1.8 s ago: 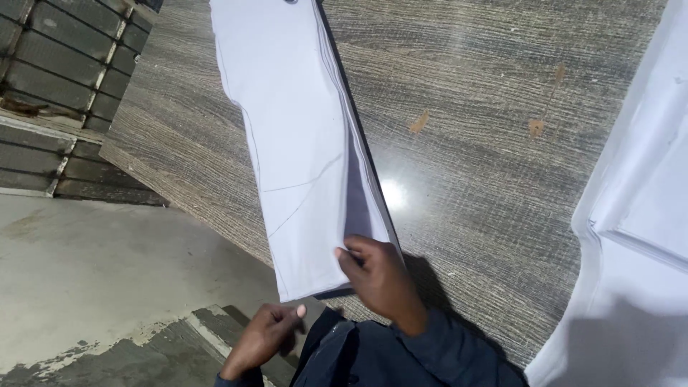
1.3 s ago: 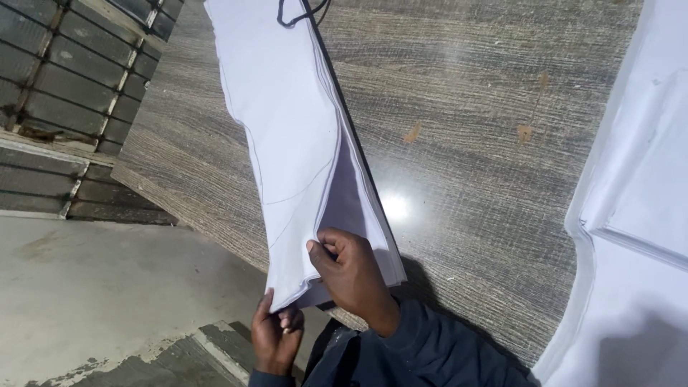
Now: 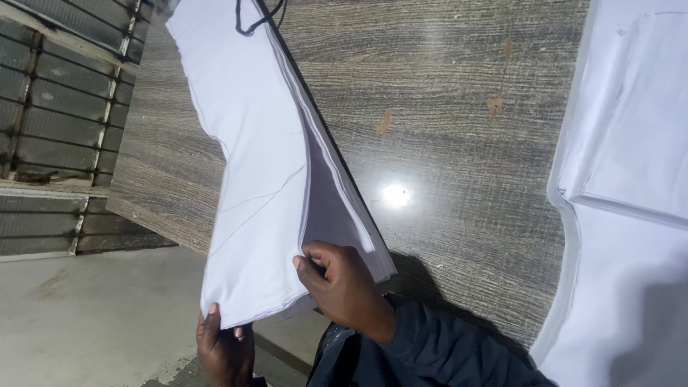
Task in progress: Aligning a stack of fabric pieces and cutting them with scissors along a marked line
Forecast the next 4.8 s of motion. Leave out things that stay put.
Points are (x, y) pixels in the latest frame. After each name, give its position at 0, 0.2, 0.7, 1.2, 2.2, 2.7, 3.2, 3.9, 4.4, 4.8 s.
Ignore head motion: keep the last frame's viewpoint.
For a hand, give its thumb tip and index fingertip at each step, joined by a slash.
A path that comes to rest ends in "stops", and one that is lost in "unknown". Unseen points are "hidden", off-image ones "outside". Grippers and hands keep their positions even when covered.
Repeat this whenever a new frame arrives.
left hand: (215, 306)/(225, 290) (211, 303)/(216, 287) (226, 300)/(231, 282) (248, 297)/(257, 286) (287, 294)/(293, 297) (284, 295)/(290, 298) (283, 295)/(289, 301) (288, 294)/(291, 306) (288, 294)/(291, 304) (283, 294)/(285, 303)
right hand: (293, 257)/(318, 275) (299, 255)/(326, 274) (310, 252)/(326, 270) (321, 248)/(346, 266) (343, 249)/(361, 266) (350, 246)/(372, 264) (356, 248)/(374, 264) (367, 247)/(380, 262) (379, 260)/(401, 277) (379, 260)/(401, 280)

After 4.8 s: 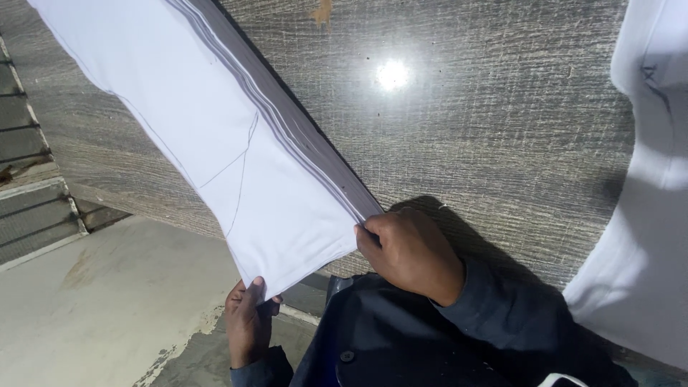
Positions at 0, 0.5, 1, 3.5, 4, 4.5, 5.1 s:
stack of white fabric pieces with marked lines: (196, 99) (198, 103) (174, 60) stops
left hand: (259, 279)/(266, 284) (256, 282)/(256, 278) (243, 240)/(211, 217) (202, 201)/(193, 190) outside outside outside
right hand: (355, 230)/(388, 250) (355, 220)/(386, 238) (196, 209)/(176, 133) outside outside outside outside

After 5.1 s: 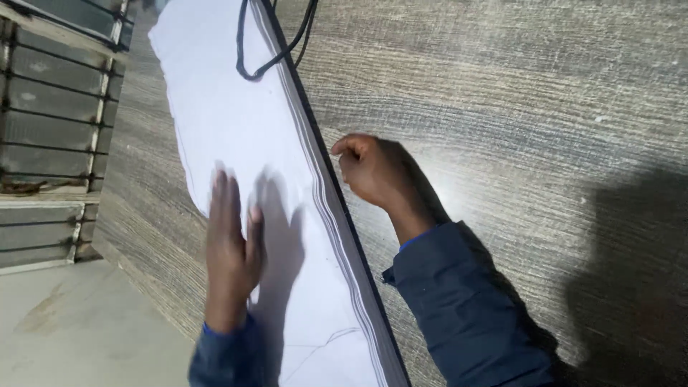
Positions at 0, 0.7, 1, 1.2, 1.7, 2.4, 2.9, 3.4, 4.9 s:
stack of white fabric pieces with marked lines: (274, 210) (274, 210) (274, 210) (274, 210) (274, 210) (274, 210) (271, 260) (294, 279) (283, 316)
left hand: (259, 211)/(233, 177) (285, 321)/(257, 290) (279, 318)/(253, 288) (277, 318)/(252, 287) (276, 318)/(250, 289) (247, 353)/(220, 321) (257, 383)/(239, 347) outside outside
right hand: (344, 159)/(332, 157) (342, 175)/(310, 170) (337, 174)/(309, 169) (331, 180)/(306, 169) (296, 211)/(329, 215) outside outside outside outside

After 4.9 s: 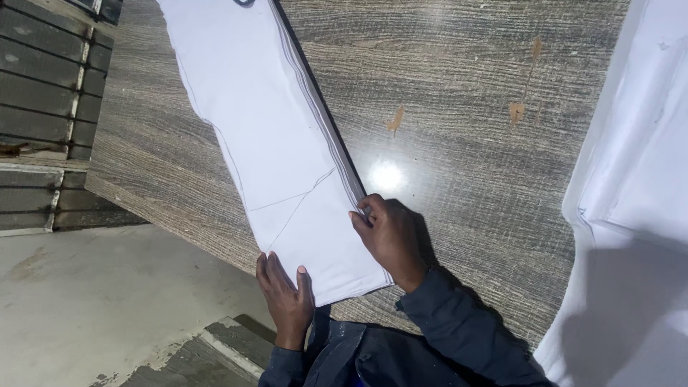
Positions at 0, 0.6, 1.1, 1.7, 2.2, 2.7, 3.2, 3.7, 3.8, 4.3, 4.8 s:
stack of white fabric pieces with marked lines: (277, 134) (277, 134) (277, 134) (276, 137) (273, 136) (286, 142) (287, 151) (270, 162) (268, 164) (252, 165) (234, 162)
left hand: (300, 269)/(271, 253) (300, 268)/(272, 251) (301, 267)/(272, 251) (299, 268)/(270, 252) (287, 285)/(270, 275) (256, 313)/(286, 294) (316, 324)/(298, 317) (307, 252)/(315, 254) (307, 251)/(314, 254) (304, 252)/(307, 264) (347, 308)/(344, 271)
right hand: (352, 216)/(362, 211) (346, 212)/(357, 219) (353, 212)/(367, 213) (346, 246)/(367, 245) (347, 275)/(350, 286) (301, 280)/(332, 303) (330, 260)/(343, 278) (369, 272)/(384, 272) (370, 275)/(386, 274) (376, 289)/(390, 297) (424, 314)/(429, 318)

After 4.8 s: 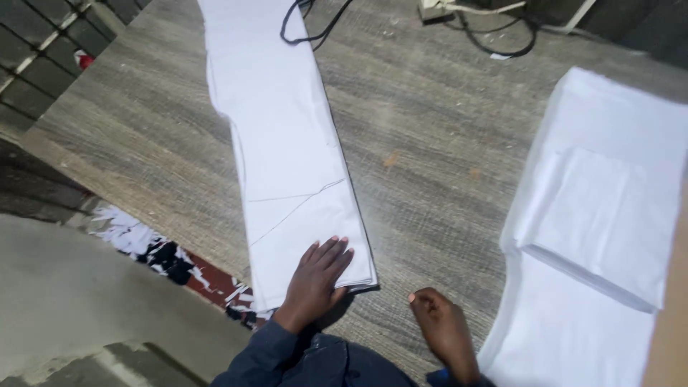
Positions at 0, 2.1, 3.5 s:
stack of white fabric pieces with marked lines: (285, 140) (281, 70) (287, 133)
large tailor's scissors: hidden (378, 146) outside
light blue face mask: hidden (354, 166) (567, 292)
left hand: (346, 288)/(353, 252) (336, 194)/(333, 183) (337, 247)/(341, 236)
right hand: (411, 299)/(412, 305) (400, 133)/(391, 143) outside

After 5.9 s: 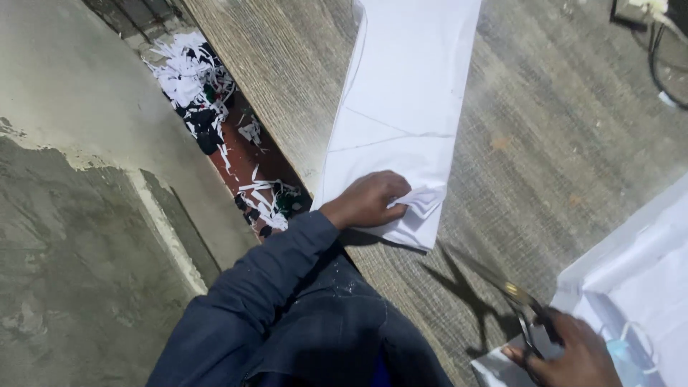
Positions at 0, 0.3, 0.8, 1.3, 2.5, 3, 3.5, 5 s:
stack of white fabric pieces with marked lines: (403, 86) (404, 94) (411, 80) (401, 74) (391, 76) (403, 68) (402, 71) (414, 96)
large tailor's scissors: (514, 292) (478, 256) (471, 236) (440, 226) (447, 224) (443, 229) (436, 224) (453, 221)
left hand: (405, 208)/(404, 202) (413, 205)/(402, 199) (416, 204)/(403, 198) (415, 219)/(401, 205) (409, 208)/(400, 200) (411, 207)/(399, 196) (410, 204)/(397, 194) (415, 167)/(400, 158)
right hand: (512, 349)/(536, 319) (490, 307)/(521, 290) (501, 275)/(520, 260) (467, 264)/(490, 246) (477, 263)/(484, 248) (472, 263)/(490, 250) (468, 259)/(485, 246) (484, 257)/(506, 249)

